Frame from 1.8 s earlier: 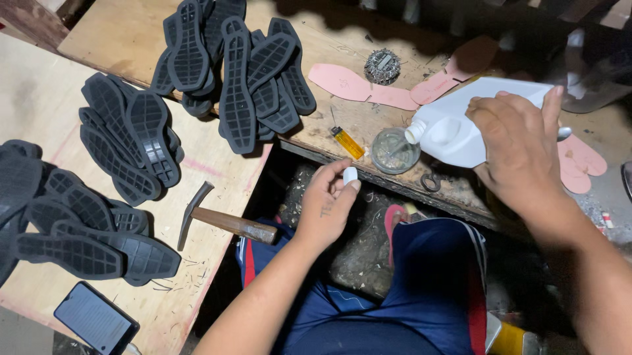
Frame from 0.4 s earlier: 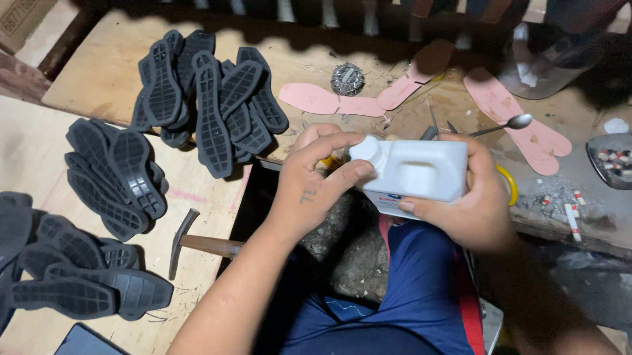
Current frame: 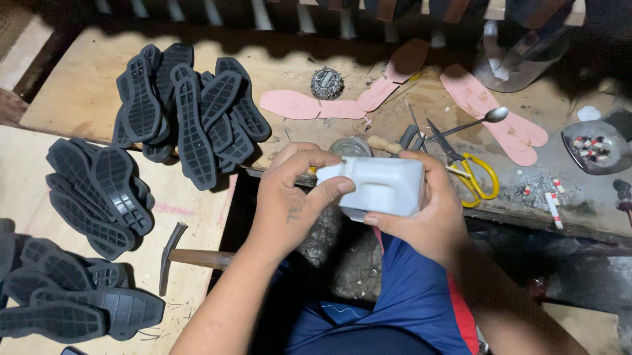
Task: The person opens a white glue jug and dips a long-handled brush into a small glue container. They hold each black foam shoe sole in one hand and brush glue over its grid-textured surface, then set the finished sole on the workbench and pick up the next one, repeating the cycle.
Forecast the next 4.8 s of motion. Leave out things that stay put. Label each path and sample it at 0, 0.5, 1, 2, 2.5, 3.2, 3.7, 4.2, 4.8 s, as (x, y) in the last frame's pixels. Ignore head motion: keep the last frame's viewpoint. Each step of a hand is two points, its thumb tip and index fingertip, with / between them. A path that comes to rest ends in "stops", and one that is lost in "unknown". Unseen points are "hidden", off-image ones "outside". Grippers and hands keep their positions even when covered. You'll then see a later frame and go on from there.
white glue jug: (378, 187) (377, 207) (369, 233) (430, 97) (430, 95) (429, 91) (435, 91) stops
white jug cap: (332, 174) (337, 191) (331, 217) hidden hidden hidden hidden hidden (450, 38)
black grid-textured shoe sole: (193, 128) (193, 128) (193, 128) (193, 128) (183, 132) (172, 136) (162, 149) stops
black grid-textured shoe sole: (141, 99) (141, 99) (141, 99) (141, 99) (141, 99) (141, 99) (133, 110) (177, 158) (127, 170)
left hand: (344, 186)/(338, 164) (338, 205)/(340, 181) (337, 241)/(329, 212) (177, 183)/(159, 186) (196, 174)/(173, 168) (186, 168)/(148, 162) (114, 137)/(111, 129) (187, 213)/(182, 209) (124, 221)/(113, 201)
right hand: (375, 220)/(406, 156) (381, 235)/(392, 167) (382, 259)/(379, 192) (434, 101)/(434, 97) unknown

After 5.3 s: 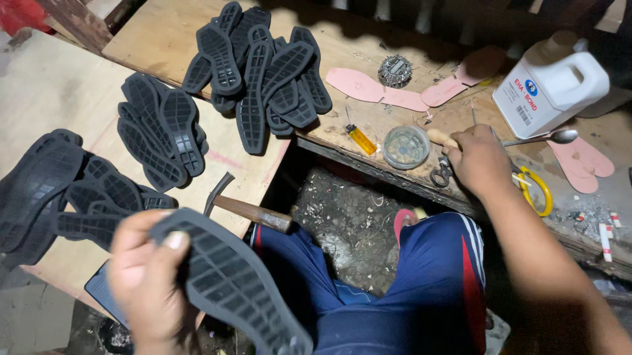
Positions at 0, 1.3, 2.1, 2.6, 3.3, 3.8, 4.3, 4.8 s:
black grid-textured shoe sole: (235, 286) (310, 267) (325, 260) (321, 261) (329, 257) (323, 244) (302, 234) (309, 223)
long-handled glue brush: (459, 148) (453, 128) (416, 205) (412, 234) (433, 249) (429, 226) (443, 131) (474, 134)
left hand: (179, 237)/(169, 219) (294, 243)/(321, 224) (316, 239)/(336, 210) (314, 240)/(333, 209) (313, 233)/(337, 214) (308, 221)/(329, 201) (286, 221)/(308, 199) (297, 219)/(314, 176)
right hand: (446, 150)/(450, 137) (426, 143)/(419, 138) (384, 228)/(374, 204) (385, 245)/(368, 221) (388, 250)/(378, 224) (383, 224)/(376, 202) (415, 145)/(420, 135) (432, 138)/(435, 134)

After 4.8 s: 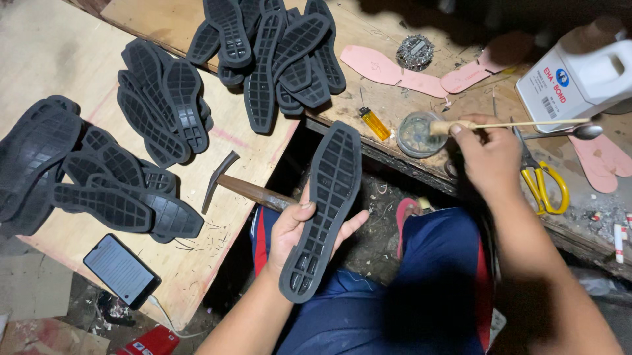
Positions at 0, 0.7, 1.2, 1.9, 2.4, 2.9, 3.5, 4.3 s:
black grid-textured shoe sole: (323, 211) (338, 211) (343, 207) (337, 218) (336, 191) (351, 181) (358, 172) (352, 159)
long-handled glue brush: (499, 125) (443, 227) (433, 239) (485, 159) (474, 129) (447, 211) (451, 234) (429, 267)
left hand: (311, 207)/(329, 162) (326, 210)/(344, 161) (325, 203)/(349, 156) (315, 195)/(331, 185) (314, 212)/(336, 160) (327, 206)/(350, 150) (329, 199)/(358, 143) (327, 186)/(348, 130)
right hand: (455, 128)/(458, 123) (397, 225)/(398, 205) (386, 239)/(392, 216) (438, 153)/(445, 140) (436, 134)/(444, 125) (403, 219)/(397, 201) (395, 237)/(395, 215) (380, 258)/(381, 237)

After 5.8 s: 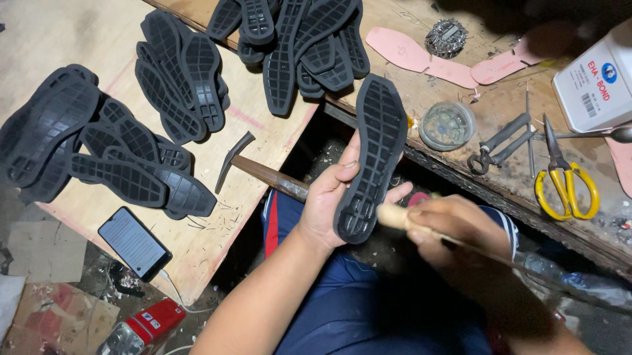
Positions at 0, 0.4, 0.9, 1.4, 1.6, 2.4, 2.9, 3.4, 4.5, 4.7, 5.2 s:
black grid-textured shoe sole: (372, 158) (389, 236) (384, 229) (347, 240) (355, 259) (357, 229) (351, 234) (353, 233) (352, 237) (351, 231) (344, 213)
long-handled glue brush: (459, 244) (478, 190) (441, 212) (527, 145) (498, 124) (494, 193) (496, 200) (453, 250) (482, 211) (434, 246) (489, 118)
left hand: (354, 169)/(370, 123) (359, 185)/(410, 208) (307, 173)/(365, 181) (295, 181)/(365, 179) (304, 209)/(384, 203) (336, 219)/(382, 172) (332, 223)/(382, 182) (331, 216)/(385, 186) (336, 204)/(386, 188) (336, 188)/(385, 174) (318, 191)/(365, 166)
right hand: (413, 238)/(417, 223) (451, 209)/(434, 194) (441, 218)/(419, 211) (478, 143)/(482, 131) (461, 127)/(468, 116) (447, 193)/(444, 176) (447, 193)/(447, 176) (411, 236)/(414, 216) (426, 203)/(424, 191) (405, 217)/(403, 201) (455, 127)/(464, 119)

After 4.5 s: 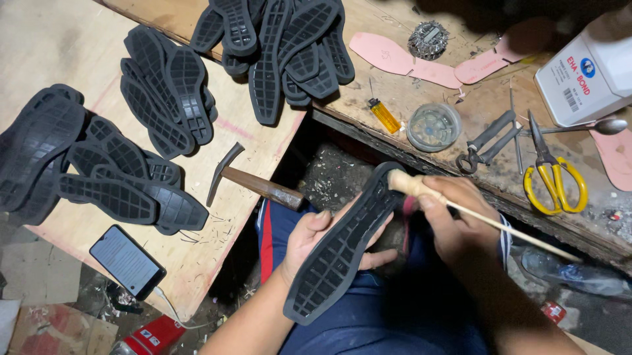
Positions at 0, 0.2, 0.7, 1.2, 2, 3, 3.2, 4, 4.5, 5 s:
black grid-textured shoe sole: (343, 244) (341, 237) (333, 220) (344, 204) (353, 199) (361, 197) (354, 184) (358, 175) (359, 178) (371, 190)
long-handled glue brush: (469, 212) (423, 249) (473, 118) (477, 174) (448, 233) (488, 185) (435, 256) (433, 268) (428, 275) (417, 255)
left hand: (324, 211)/(375, 193) (324, 195)/(372, 179) (305, 200)/(351, 172) (307, 203)/(365, 173) (313, 200)/(368, 165) (315, 196)/(378, 155) (314, 186)/(363, 141) (326, 164)/(361, 117) (330, 170)/(369, 127) (318, 154)/(386, 143)
right hand: (414, 206)/(411, 194) (393, 221)/(390, 205) (440, 128)/(449, 119) (430, 179)/(426, 162) (398, 233)/(397, 218) (446, 182)/(442, 163) (393, 248)/(390, 233) (380, 262)/(383, 246) (374, 268)/(372, 253) (363, 244)/(366, 230)

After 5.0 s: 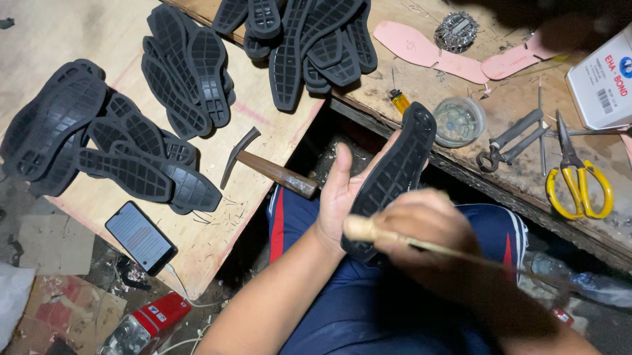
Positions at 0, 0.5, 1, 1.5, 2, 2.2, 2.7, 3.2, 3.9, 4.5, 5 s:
black grid-textured shoe sole: (390, 181) (378, 169) (362, 160) (354, 156) (330, 177) (335, 188) (367, 195) (378, 197) (373, 218) (364, 223) (356, 218)
long-handled glue brush: (436, 248) (426, 276) (443, 265) (436, 258) (505, 114) (497, 116) (511, 151) (427, 261) (457, 214) (518, 176) (511, 203)
left hand: (338, 142)/(409, 134) (320, 137)/(389, 119) (298, 131)/(378, 113) (287, 128)/(373, 109) (256, 148)/(344, 118) (258, 159)/(349, 131) (306, 154)/(378, 133) (317, 152)/(390, 137) (307, 169)/(396, 162) (307, 183)/(387, 170) (295, 174)/(377, 162)
right hand: (380, 235)/(384, 220) (375, 260)/(372, 245) (385, 254)/(391, 240) (393, 244)/(398, 230) (468, 122)/(478, 112) (466, 127)/(475, 116) (471, 148)/(467, 136) (377, 254)/(383, 231) (414, 201)/(416, 184) (462, 158)/(473, 141) (456, 193)/(463, 175)

